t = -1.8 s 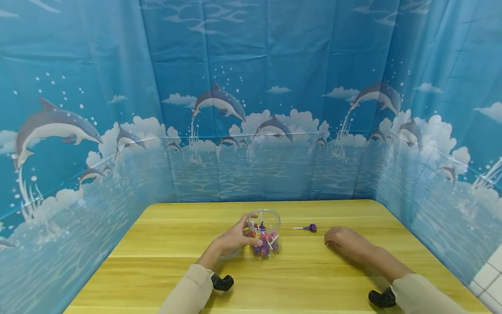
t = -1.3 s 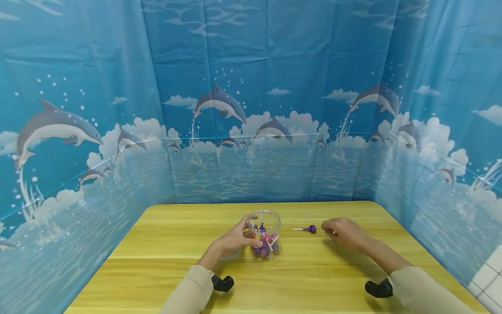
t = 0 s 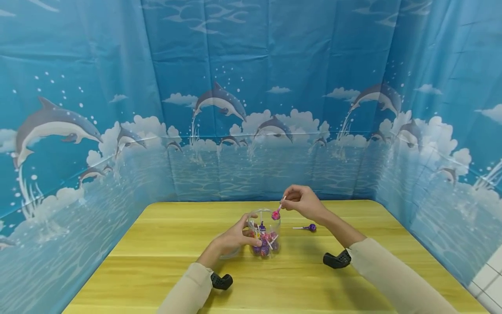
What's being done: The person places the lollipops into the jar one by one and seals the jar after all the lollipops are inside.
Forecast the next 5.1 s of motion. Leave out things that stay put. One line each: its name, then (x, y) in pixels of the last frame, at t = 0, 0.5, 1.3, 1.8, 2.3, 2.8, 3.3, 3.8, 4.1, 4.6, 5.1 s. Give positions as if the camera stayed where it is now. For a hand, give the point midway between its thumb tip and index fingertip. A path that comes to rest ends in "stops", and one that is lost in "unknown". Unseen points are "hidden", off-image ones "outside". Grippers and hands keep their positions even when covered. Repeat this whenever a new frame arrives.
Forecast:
pink lollipop: (276, 214) (268, 233) hidden hidden hidden hidden hidden hidden hidden hidden hidden
purple lollipop: (310, 228) (310, 228) (310, 228) (310, 228) (301, 227) (305, 218) (302, 213) (290, 204) (275, 206) (269, 219) hidden
right hand: (289, 202) (274, 217) (294, 206) (302, 222) (306, 228) (311, 218) (312, 209) (302, 202) (285, 205) (274, 218) (276, 209)

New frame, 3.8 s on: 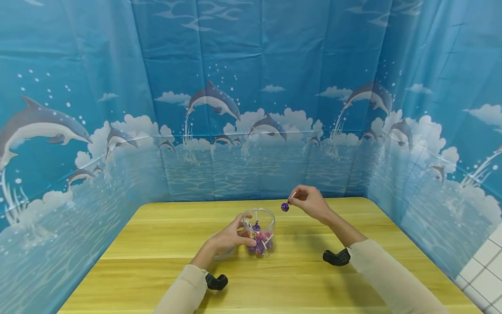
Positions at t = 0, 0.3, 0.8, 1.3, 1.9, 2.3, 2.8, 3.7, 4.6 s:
purple lollipop: (286, 206) (272, 210) (265, 223) hidden hidden hidden hidden hidden hidden
clear plastic jar lid: (224, 253) (224, 253) (224, 253) (224, 253) (224, 253) (224, 253) (221, 246) (250, 212) (262, 219)
left hand: (262, 228) (262, 227) (261, 228) (262, 227) (262, 228) (249, 225) (224, 246) (260, 207) (280, 213)
right hand: (296, 200) (280, 204) (269, 217) (271, 208) (271, 219) (267, 225) stops

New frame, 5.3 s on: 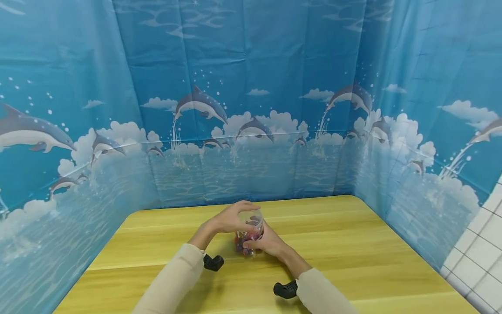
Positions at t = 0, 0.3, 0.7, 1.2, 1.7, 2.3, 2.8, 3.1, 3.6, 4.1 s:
left hand: (268, 218) (267, 215) (268, 219) (257, 212) (257, 215) stops

